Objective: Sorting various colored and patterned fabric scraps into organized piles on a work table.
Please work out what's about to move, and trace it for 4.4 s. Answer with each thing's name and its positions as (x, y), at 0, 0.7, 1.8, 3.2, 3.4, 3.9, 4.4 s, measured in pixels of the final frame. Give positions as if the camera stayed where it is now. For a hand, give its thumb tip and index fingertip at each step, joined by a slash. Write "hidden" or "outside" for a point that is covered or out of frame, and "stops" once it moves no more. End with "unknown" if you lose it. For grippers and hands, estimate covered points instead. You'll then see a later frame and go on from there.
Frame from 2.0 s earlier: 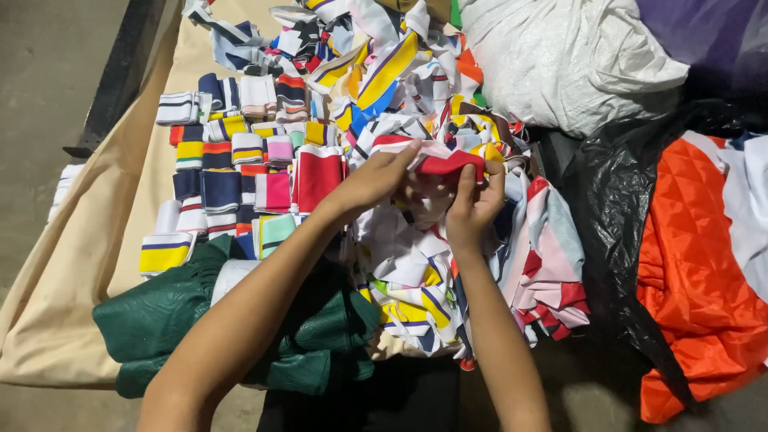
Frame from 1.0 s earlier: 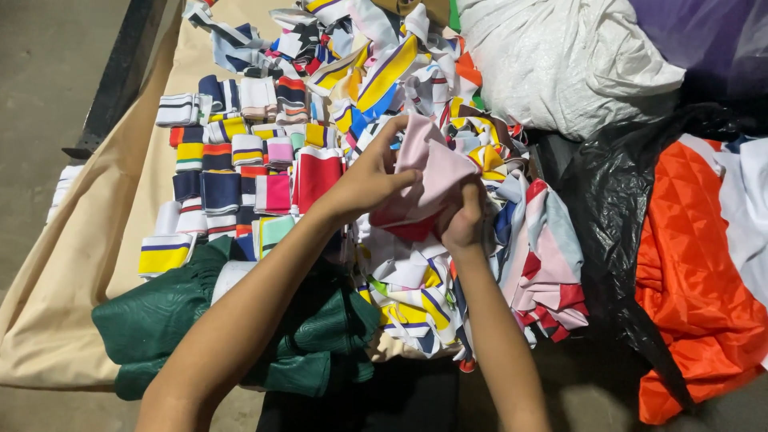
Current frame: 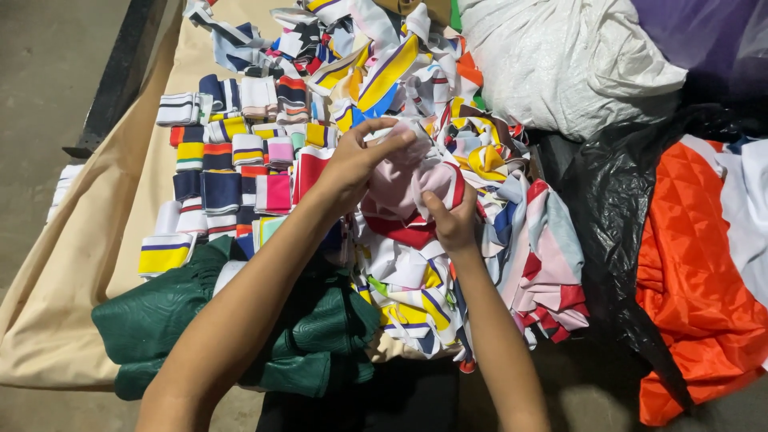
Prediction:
red, pink and white fabric piece: (410, 190) (419, 187) (421, 184) (421, 204) (422, 199) (416, 204) (445, 200)
left hand: (410, 134)/(395, 121) (401, 134)/(397, 114) (383, 124)/(390, 101) (428, 163)/(436, 180) (427, 158)/(432, 152) (416, 161)/(433, 164) (430, 166)/(422, 164)
right hand: (429, 193)/(431, 188) (456, 164)/(456, 163) (495, 168)/(479, 166) (445, 169)/(436, 157) (459, 168)/(460, 156) (445, 166)/(430, 162) (519, 132)/(503, 145)

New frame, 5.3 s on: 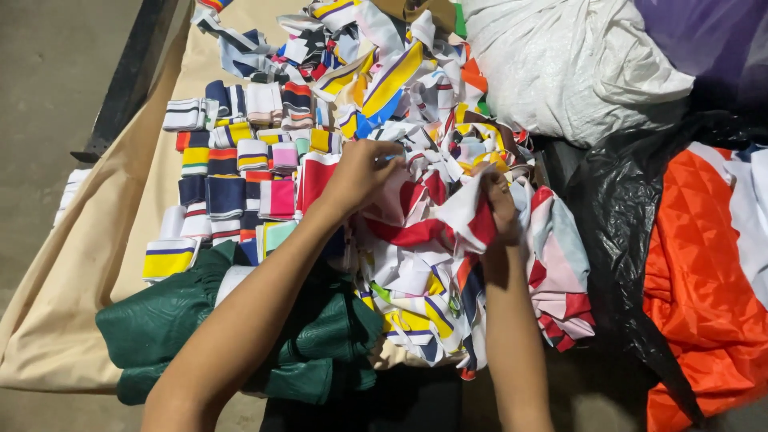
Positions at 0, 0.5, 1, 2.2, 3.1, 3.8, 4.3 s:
left hand: (401, 160)/(408, 154) (407, 203)/(395, 198) (420, 170)/(425, 160) (409, 152)/(412, 134) (440, 180)/(441, 158) (433, 163)/(436, 143) (433, 159)/(426, 150)
right hand: (483, 171)/(474, 172) (447, 169)/(438, 160) (460, 181)/(446, 178) (474, 167)/(460, 165) (448, 168)/(453, 173) (451, 172)/(463, 158) (446, 168)/(438, 168)

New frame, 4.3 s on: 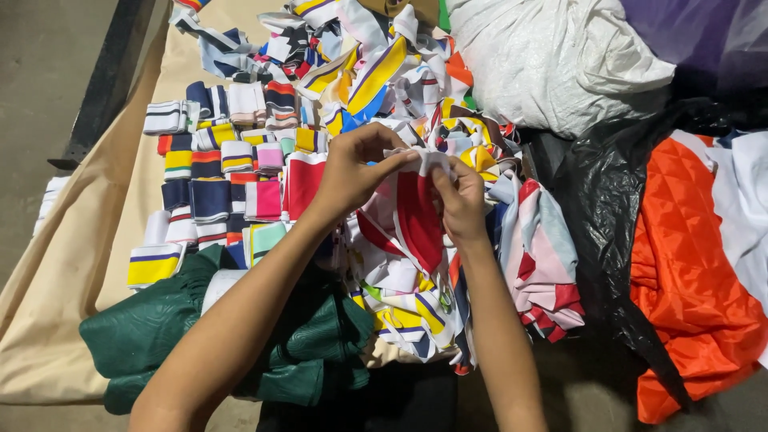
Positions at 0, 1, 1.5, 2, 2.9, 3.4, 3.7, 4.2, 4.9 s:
red, pink and white fabric piece: (412, 209) (422, 210) (423, 208) (430, 205) (388, 172) (397, 162) (383, 159) (382, 144) (389, 149)
left hand: (416, 156)/(409, 147) (423, 160)/(419, 153) (423, 163)/(423, 156) (431, 180)/(417, 172) (384, 117)/(376, 92) (339, 96)/(333, 78) (307, 93)/(301, 75) (304, 97)/(292, 74) (328, 101)/(312, 71)
right hand: (429, 165)/(422, 164) (474, 161)/(459, 167) (472, 155)/(460, 165) (483, 154)/(471, 161) (395, 190)/(399, 182) (472, 162)/(433, 159) (444, 198)/(429, 198) (447, 172)/(449, 168) (466, 156)/(469, 149)

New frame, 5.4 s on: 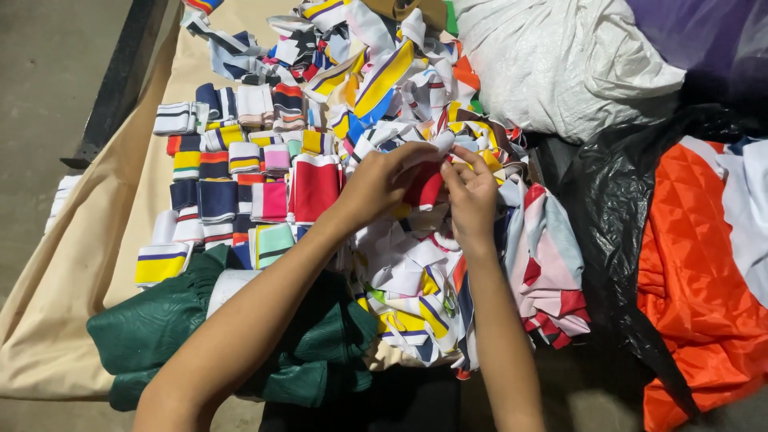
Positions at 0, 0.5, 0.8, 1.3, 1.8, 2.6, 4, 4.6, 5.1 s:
red, pink and white fabric piece: (425, 175) (425, 168) (435, 171) (441, 177) (440, 175) (414, 167) (417, 185) (418, 185) (419, 175)
left hand: (419, 170)/(441, 151) (409, 173)/(427, 122) (417, 185)/(450, 136) (435, 207)/(472, 161) (455, 206)/(465, 140) (419, 165)/(418, 171) (427, 158)/(418, 184) (422, 186)/(432, 189) (418, 146)/(415, 168)
right hand: (444, 163)/(454, 148) (449, 160)/(460, 149) (459, 163)/(470, 155) (452, 158)/(465, 157) (459, 163)/(476, 153) (398, 209)/(397, 189) (429, 179)/(426, 174) (431, 177)/(431, 160) (437, 165)/(443, 153)

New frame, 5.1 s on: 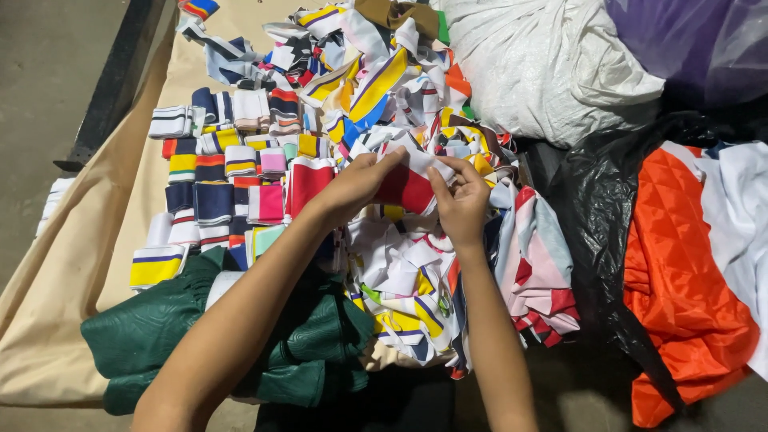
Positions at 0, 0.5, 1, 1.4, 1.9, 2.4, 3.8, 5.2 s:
red, pink and white fabric piece: (412, 179) (415, 171) (417, 173) (425, 174) (418, 173) (402, 179) (312, 183) (310, 187)
left hand: (410, 150)/(408, 172) (411, 177)/(403, 167) (413, 178)/(409, 150) (417, 176)/(418, 157) (401, 167)/(410, 162) (393, 161)/(396, 156) (313, 169)/(307, 150) (396, 187)/(404, 164)
right hand: (429, 169)/(435, 158) (425, 172)/(443, 149) (434, 170)/(461, 142) (436, 189)/(440, 162) (443, 179)/(443, 175) (411, 183)/(422, 159) (326, 191)/(339, 175) (417, 182)/(424, 175)

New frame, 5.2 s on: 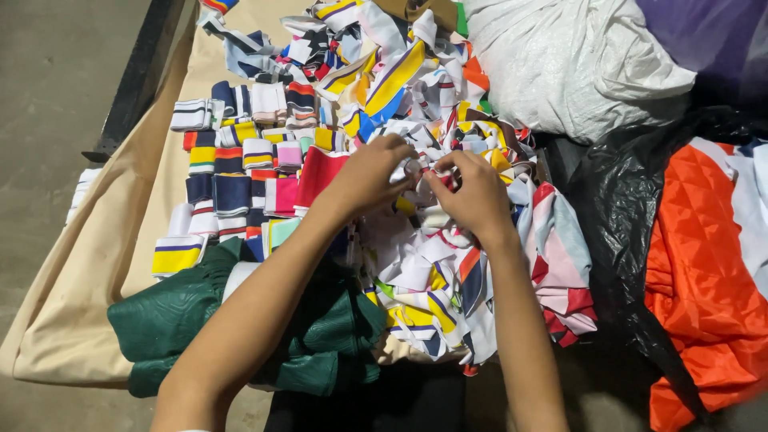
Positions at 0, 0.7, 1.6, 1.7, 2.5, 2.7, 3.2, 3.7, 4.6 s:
white fabric strip with maroon stripe: (420, 175) (429, 175) (454, 192) (460, 183) (437, 170) (444, 185) (437, 179) (433, 185) (424, 191)
left hand: (409, 181)/(417, 158) (414, 166)/(421, 159) (428, 188)/(450, 150) (436, 177)/(428, 188) (426, 153)/(434, 132) (429, 179)/(432, 171) (434, 190)/(441, 166) (442, 182)/(448, 117) (434, 175)/(429, 173)
right hand: (430, 176)/(437, 170) (441, 172)/(440, 159) (448, 168)/(446, 162) (444, 168)/(443, 159) (462, 162)/(460, 150) (463, 159)/(465, 148) (456, 158)/(454, 137) (461, 175)/(443, 170) (460, 161)/(441, 159)

